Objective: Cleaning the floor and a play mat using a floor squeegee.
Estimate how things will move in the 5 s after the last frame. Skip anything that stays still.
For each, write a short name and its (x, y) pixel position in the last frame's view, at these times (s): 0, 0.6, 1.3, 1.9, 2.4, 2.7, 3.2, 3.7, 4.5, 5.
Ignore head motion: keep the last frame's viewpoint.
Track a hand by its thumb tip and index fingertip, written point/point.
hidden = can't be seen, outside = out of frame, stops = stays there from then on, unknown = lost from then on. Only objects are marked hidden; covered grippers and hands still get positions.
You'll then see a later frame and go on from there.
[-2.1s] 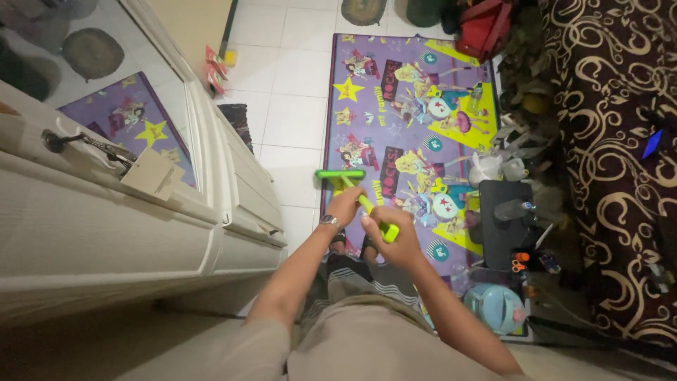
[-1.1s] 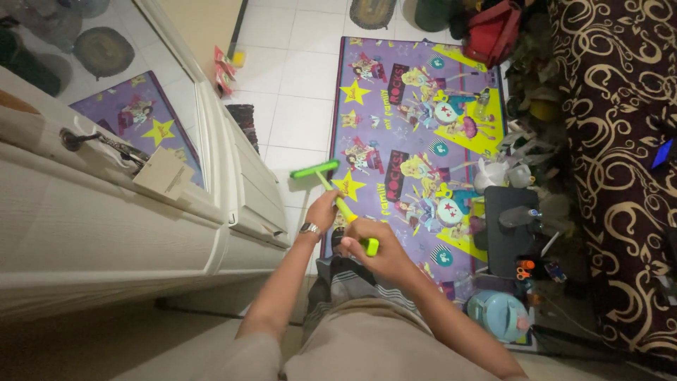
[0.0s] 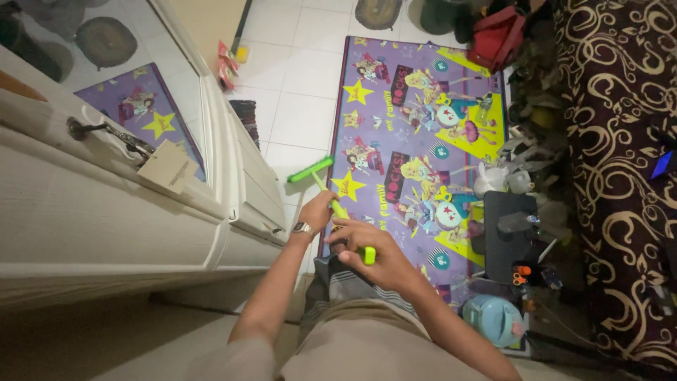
green floor squeegee: (337, 208) (346, 231) (369, 213) (343, 212) (344, 228) (350, 209) (379, 219) (386, 199) (398, 205) (436, 227)
left hand: (333, 209)/(336, 199) (336, 228)/(340, 220) (358, 211)/(362, 204) (337, 210)/(341, 204) (339, 229)/(342, 220) (342, 211)/(349, 201) (374, 221)/(376, 216) (379, 200)/(384, 193) (392, 210)/(397, 199) (450, 239)/(454, 228)
right hand: (340, 253)/(354, 256) (352, 258)/(373, 262) (378, 249)/(398, 255) (347, 254)/(366, 256) (346, 261)/(370, 262) (354, 242)/(371, 247) (389, 232)/(404, 247) (390, 227)/(401, 241) (410, 218)/(424, 234) (462, 221)/(470, 245)

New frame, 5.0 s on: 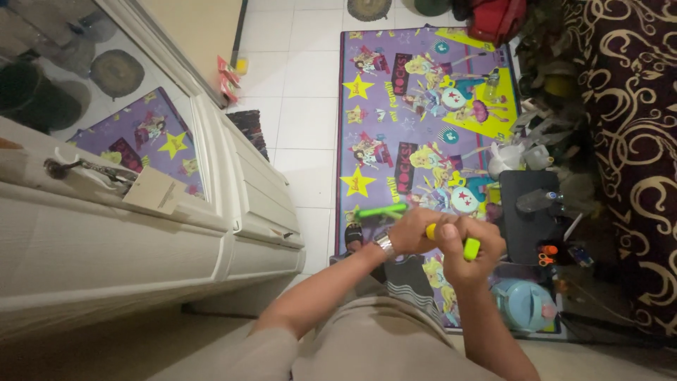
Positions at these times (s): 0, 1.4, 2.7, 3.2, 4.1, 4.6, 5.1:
green floor squeegee: (428, 230) (420, 246) (440, 242) (443, 262) (450, 245) (448, 266) (450, 248)
left hand: (448, 239)/(451, 227) (464, 299)/(479, 281) (483, 323)/(493, 313) (509, 326)/(509, 308) (511, 330)/(506, 307) (491, 350)/(495, 339) (494, 337)/(500, 328)
right hand: (447, 224)/(459, 247) (403, 240)/(405, 230) (416, 221)/(419, 219) (451, 261)/(436, 251) (443, 254)/(439, 231) (450, 279)/(439, 243) (440, 259)/(440, 224)

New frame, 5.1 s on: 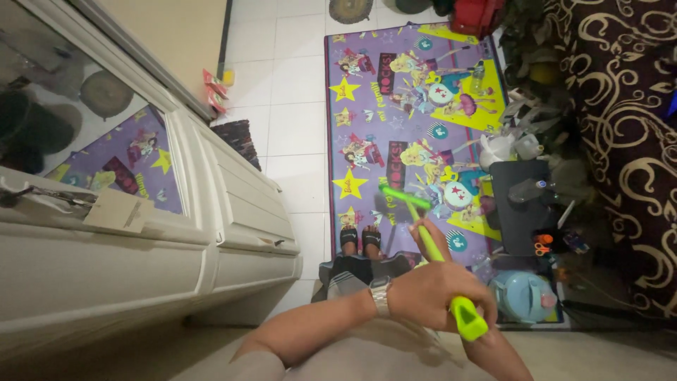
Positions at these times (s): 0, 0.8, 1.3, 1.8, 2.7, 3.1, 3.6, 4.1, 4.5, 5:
green floor squeegee: (431, 246) (434, 247) (435, 255) (435, 256) (439, 265) (438, 256) (426, 238) (431, 256) (432, 236) (428, 251)
left hand: (475, 333)/(481, 323) (479, 337)/(489, 323) (491, 335)/(485, 319) (492, 336)/(485, 322) (489, 310)/(479, 298) (490, 343)/(486, 331) (488, 311)/(483, 296) (495, 314)/(489, 303) (483, 329)/(480, 316) (428, 278)/(467, 282)
right hand: (423, 257)/(422, 222) (413, 229)/(416, 226) (430, 262)/(430, 239) (418, 243)/(419, 239) (428, 251)/(439, 231) (424, 253)/(431, 236) (408, 240)/(419, 223) (420, 256)/(425, 239) (412, 217)/(416, 214) (424, 250)/(430, 242)

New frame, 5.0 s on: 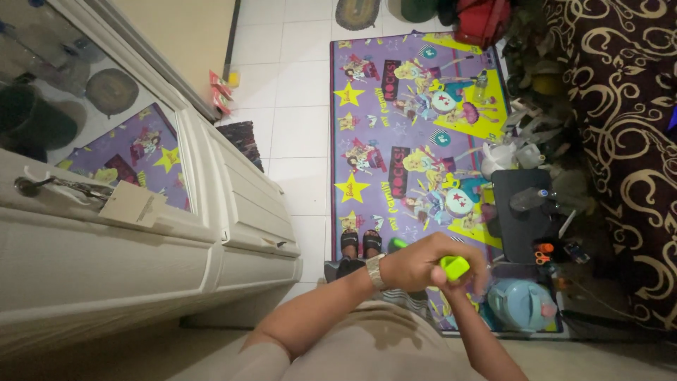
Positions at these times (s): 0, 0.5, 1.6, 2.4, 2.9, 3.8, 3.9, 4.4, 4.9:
green floor squeegee: (432, 258) (430, 249) (436, 253) (433, 265) (438, 248) (438, 250) (442, 247) (433, 259) (455, 253)
left hand: (434, 284)/(472, 290) (464, 307)/(474, 312) (479, 314)/(487, 312) (472, 317)/(481, 310) (480, 349)/(489, 332) (481, 351)/(488, 339) (485, 356)/(486, 341) (507, 347)/(501, 330) outside/(494, 362)
right hand: (426, 257)/(433, 249) (414, 246)/(420, 230) (414, 231)/(419, 237) (429, 275)/(425, 256) (414, 220)/(417, 224) (415, 225)/(418, 225) (418, 220)/(419, 217) (424, 250)/(426, 242) (430, 221)/(434, 215)

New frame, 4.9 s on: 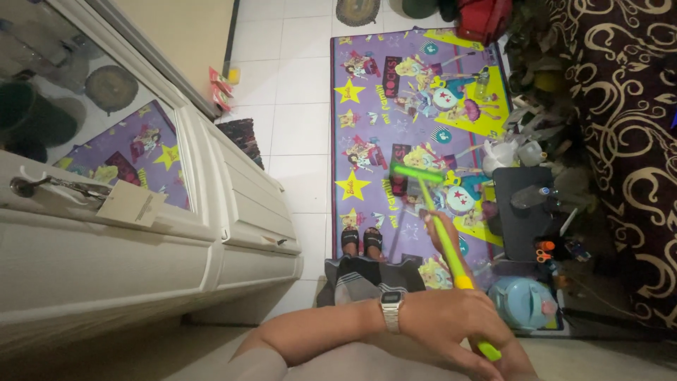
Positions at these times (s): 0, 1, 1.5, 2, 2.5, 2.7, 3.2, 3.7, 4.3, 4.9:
green floor squeegee: (450, 251) (438, 254) (439, 248) (431, 253) (421, 236) (405, 234) (403, 236) (363, 238) (374, 228) (356, 234)
left hand: (492, 379)/(487, 360) (483, 368)/(488, 354) (478, 370)/(485, 353) (481, 344)/(484, 327) (466, 360)/(468, 343) (451, 334)/(456, 320) (452, 358)/(444, 344) (416, 342)/(427, 313) (419, 361)/(421, 338) (396, 346)/(393, 324)
right hand: (425, 218)/(429, 212) (418, 232)/(421, 231) (417, 223)/(419, 219) (417, 253)/(418, 239) (399, 211)/(401, 207) (389, 221)/(393, 218) (383, 209)/(386, 204) (351, 246)/(349, 231) (352, 205)/(356, 200) (344, 218)/(345, 211)

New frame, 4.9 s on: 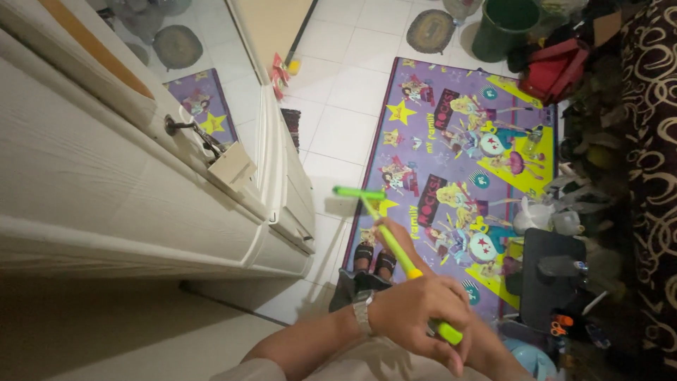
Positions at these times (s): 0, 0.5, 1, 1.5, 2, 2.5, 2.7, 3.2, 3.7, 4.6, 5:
green floor squeegee: (398, 251) (392, 242) (396, 247) (430, 252) (449, 270) (456, 267) (456, 280) (477, 273) (479, 297) (490, 288) (491, 290)
left hand: (455, 375)/(449, 351) (451, 352)/(447, 335) (457, 360)/(447, 345) outside/(472, 358) outside/(475, 372) (506, 373)/(497, 348) outside/(492, 372) outside/(521, 375) outside (554, 380)/(550, 364) outside
right hand: (375, 232)/(377, 225) (372, 230)/(373, 223) (373, 230)/(374, 223) (414, 259)/(416, 230) (430, 302)/(443, 240) (459, 299)/(447, 255) (449, 306)/(447, 255) (462, 310)/(459, 268) (498, 343)/(474, 299) (537, 326)/(514, 294) (523, 317)/(481, 273)

